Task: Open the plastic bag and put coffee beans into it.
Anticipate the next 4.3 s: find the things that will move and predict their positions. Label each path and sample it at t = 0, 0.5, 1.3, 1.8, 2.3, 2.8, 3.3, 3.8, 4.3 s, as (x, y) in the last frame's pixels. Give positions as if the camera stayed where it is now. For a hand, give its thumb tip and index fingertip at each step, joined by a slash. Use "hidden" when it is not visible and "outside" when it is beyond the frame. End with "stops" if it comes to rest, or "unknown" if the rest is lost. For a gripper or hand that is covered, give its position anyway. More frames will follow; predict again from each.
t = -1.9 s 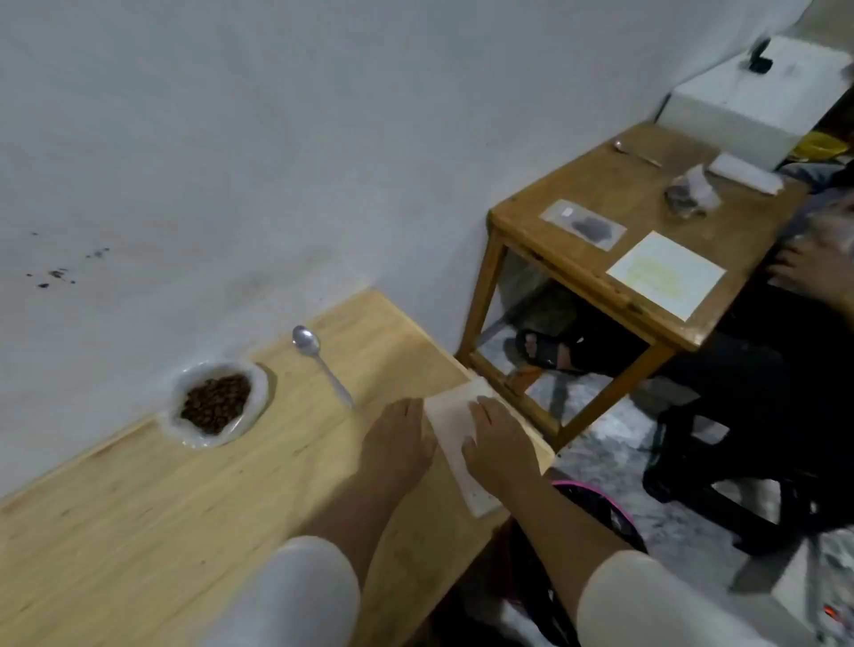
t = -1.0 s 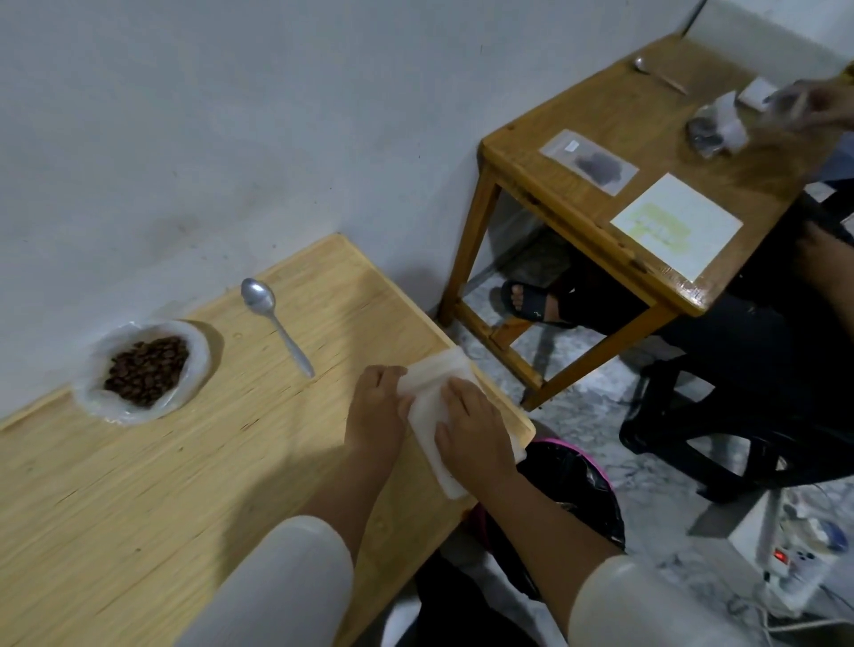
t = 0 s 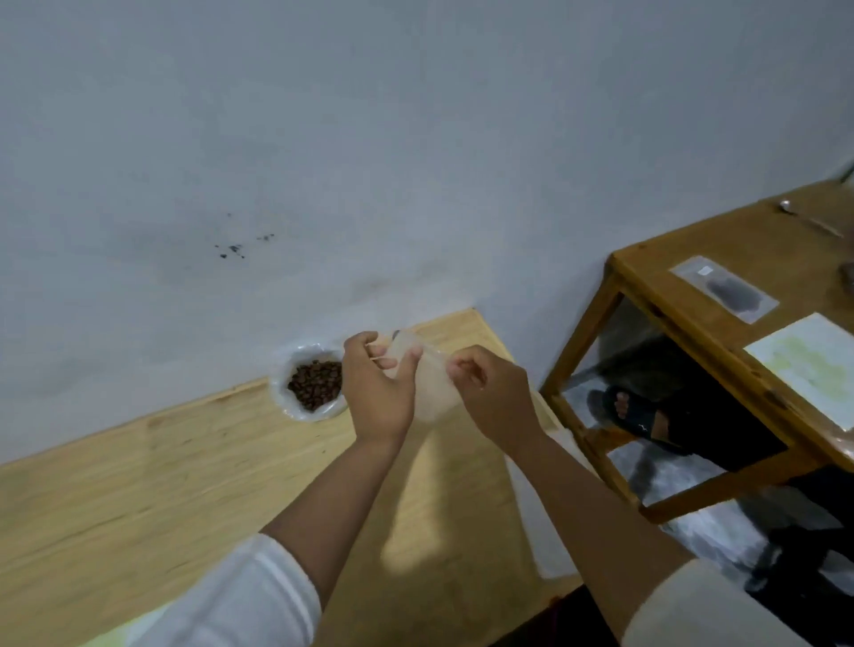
translucent zip bag: (426, 378) (311, 368) (290, 398) (276, 400) (250, 451) (210, 471) (255, 447) (269, 443) (269, 439)
metal spoon: (405, 363) (405, 363) (405, 363) (405, 363) (405, 363) (405, 363) (402, 363) (399, 361) (346, 368)
left hand: (415, 346)/(380, 334) (297, 364)/(304, 355) (280, 383)/(284, 367) (241, 392)/(247, 373) (291, 479)/(220, 375) (251, 485)/(171, 417) (301, 447)/(216, 408) (316, 434)/(237, 398) (312, 430)/(234, 399)
right hand: (454, 367)/(452, 367) (310, 379)/(309, 352) (290, 385)/(276, 374) (298, 385)/(277, 380) (262, 418)/(234, 421) (339, 416)/(335, 413) (405, 395)/(404, 392) (413, 381)/(411, 379) (356, 375)/(348, 379)

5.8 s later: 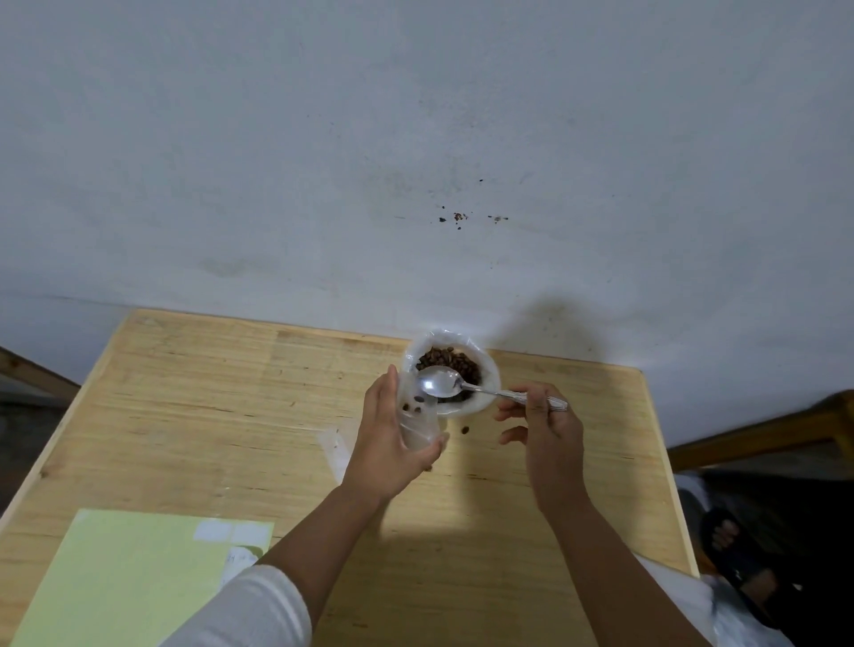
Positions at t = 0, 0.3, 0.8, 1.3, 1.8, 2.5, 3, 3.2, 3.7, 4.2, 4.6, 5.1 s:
translucent zip bag: (407, 426) (404, 424) (405, 423) (408, 425) (404, 422) (403, 422) (401, 424) (398, 418) (407, 423) (415, 430) (406, 443) (400, 439)
metal spoon: (487, 391) (501, 394) (493, 394) (477, 393) (495, 389) (490, 386) (467, 409) (501, 401) (522, 401) stops
left hand: (452, 434)/(390, 358) (448, 435)/(388, 361) (449, 434)/(389, 360) (450, 434)/(392, 358) (446, 437)/(389, 364) (447, 431)/(384, 360) (446, 428)/(381, 356) (445, 432)/(378, 359) (451, 443)/(392, 366) (454, 455)/(399, 368) (427, 442)/(377, 362) (366, 393)/(370, 373)
right hand: (534, 388)/(510, 389) (543, 387)/(521, 391) (530, 391)/(507, 392) (526, 390)/(504, 391) (532, 382)/(511, 386) (533, 381)/(510, 382) (496, 424)/(492, 418) (533, 432)/(530, 425) (542, 437)/(536, 438) (449, 404)/(446, 410) (434, 393)/(430, 408) (440, 406)/(440, 394)

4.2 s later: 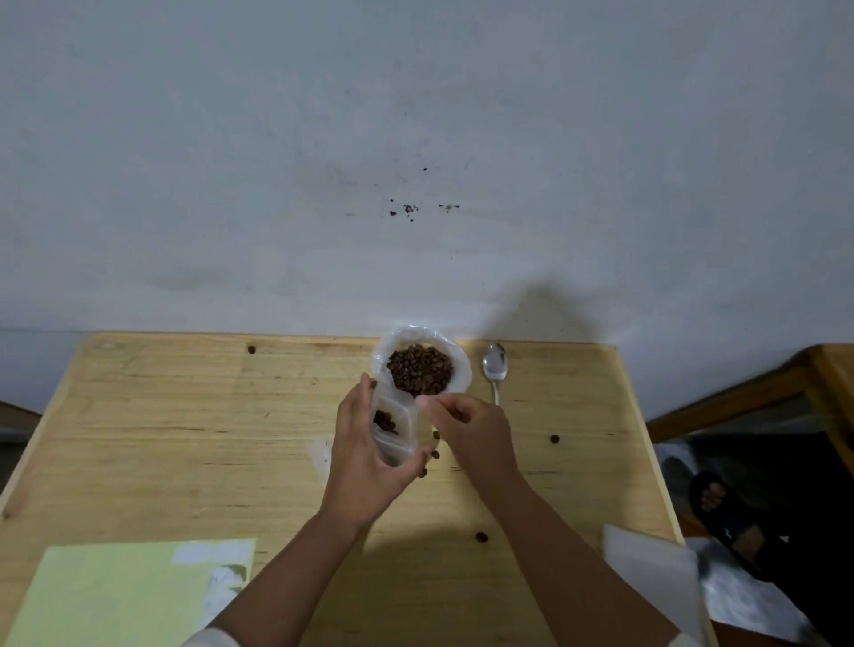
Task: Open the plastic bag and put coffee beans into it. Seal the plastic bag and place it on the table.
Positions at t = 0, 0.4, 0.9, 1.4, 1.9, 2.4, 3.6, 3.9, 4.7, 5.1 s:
translucent zip bag: (388, 430) (378, 445) (368, 443) (370, 468) (364, 462) (339, 492) (313, 637) (328, 617) stops
translucent zip bag: (654, 587) (654, 587) (654, 587) (654, 587) (654, 587) (654, 587) (654, 587) (654, 587) (654, 587) (655, 631)
left hand: (432, 450)/(368, 369) (401, 441)/(344, 365) (333, 398)/(336, 377) (335, 397)/(347, 393) (348, 401)/(353, 396) (342, 414)/(346, 403) (302, 594)/(307, 570) (361, 554)/(356, 539) (626, 566)/(625, 534) (627, 568)/(642, 565)
right hand: (421, 400)/(420, 407) (404, 390)/(401, 406) (409, 403)/(407, 391) (411, 390)/(404, 389) (389, 396)/(385, 398) (357, 411)/(354, 405) (320, 587)/(340, 562) (387, 566)/(402, 541) (639, 626)/(652, 592) (653, 615)/(660, 581)

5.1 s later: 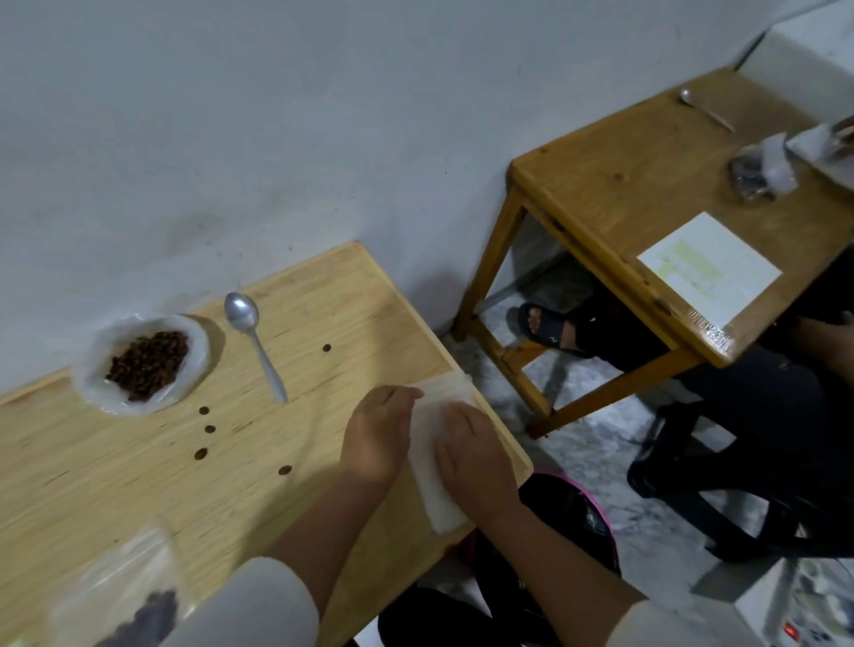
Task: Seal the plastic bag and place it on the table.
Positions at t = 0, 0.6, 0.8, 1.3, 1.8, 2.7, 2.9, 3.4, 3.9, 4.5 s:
translucent zip bag: (450, 444) (205, 369) (84, 398) (37, 390) (47, 392) outside outside outside outside (4, 456)
metal spoon: (255, 341) (255, 341) (255, 341) (255, 341) (255, 341) (255, 341) (255, 341) (255, 341) (243, 336) (163, 361)
left hand: (409, 413)/(418, 403) (203, 341)/(164, 333) (110, 377)/(123, 367) (65, 407)/(56, 376) (51, 397)/(59, 377) (128, 456)/outside (96, 435)/outside (42, 442)/outside (74, 431)/outside (89, 454)/outside
right hand: (437, 435)/(445, 406) (251, 358)/(250, 353) (117, 406)/(116, 399) (89, 410)/(79, 407) (95, 394)/(66, 381) (48, 402)/(2, 400) (53, 392)/(1, 393) (225, 345)/(224, 339) (258, 361)/(254, 357) (152, 380)/(158, 374)

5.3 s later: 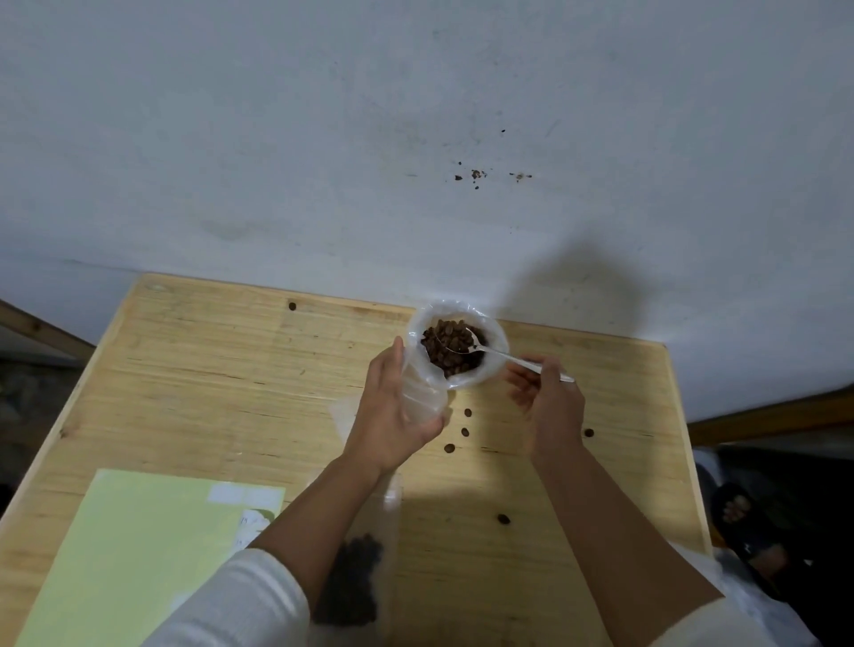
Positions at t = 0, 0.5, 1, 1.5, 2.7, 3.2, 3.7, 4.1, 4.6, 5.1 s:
translucent zip bag: (412, 395) (416, 393) (417, 390) (417, 391) (411, 389) (415, 392) (425, 399) (460, 396) (465, 387) (488, 385)
metal spoon: (504, 356) (515, 354) (501, 356) (514, 355) (473, 377) (538, 383) stops
left hand: (456, 409)/(397, 329) (458, 409)/(399, 328) (458, 408)/(400, 328) (460, 408)/(400, 329) (452, 399)/(386, 322) (457, 414)/(390, 332) (467, 425)/(403, 337) (517, 442)/(439, 319) (419, 325)/(409, 290) (444, 321)/(458, 321)
right hand: (545, 361)/(521, 358) (557, 343)/(528, 348) (544, 358)/(519, 356) (556, 337)/(532, 345) (508, 378)/(503, 371) (545, 411)/(550, 405) (542, 409)/(543, 415) (479, 375)/(473, 380) (517, 353)/(525, 325) (544, 328)/(545, 321)

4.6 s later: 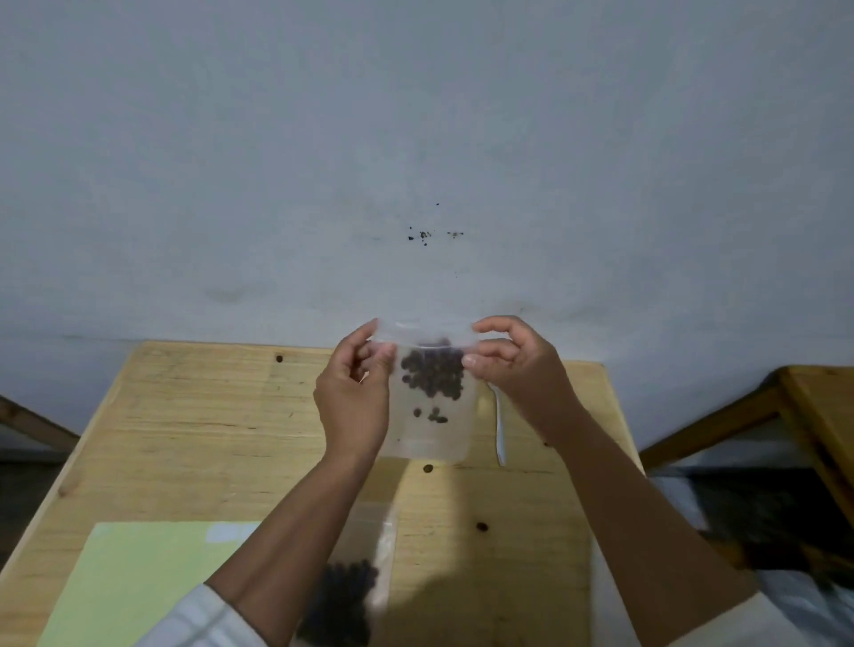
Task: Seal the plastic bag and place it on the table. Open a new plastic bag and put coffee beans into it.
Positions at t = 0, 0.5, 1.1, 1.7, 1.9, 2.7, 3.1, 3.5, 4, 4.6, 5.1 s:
translucent zip bag: (430, 388) (444, 377) (432, 368) (414, 407) (391, 445) (339, 587) (340, 587) (339, 567) stops
translucent zip bag: (617, 596) (617, 596) (617, 596) (617, 596) (617, 596) (617, 596) (617, 596) (617, 596) (617, 596) (648, 619) (571, 453)
left hand: (390, 344)/(380, 317) (407, 333)/(416, 329) (400, 326)/(413, 323) (404, 344)/(404, 341) (371, 370)/(371, 358) (332, 535)/(344, 515) (329, 548)/(333, 534) (477, 526)/(478, 516) (595, 548)/(595, 500) (600, 532)/(611, 539) (550, 409)/(535, 388)
right hand: (466, 357)/(469, 335) (479, 331)/(478, 324) (465, 326)/(475, 322) (418, 352)/(424, 346) (402, 391)/(405, 382) (350, 547)/(356, 529) (349, 554)/(363, 531) (528, 541)/(540, 521) (609, 609)/(620, 585) (653, 588)/(664, 553) (596, 436)/(589, 432)

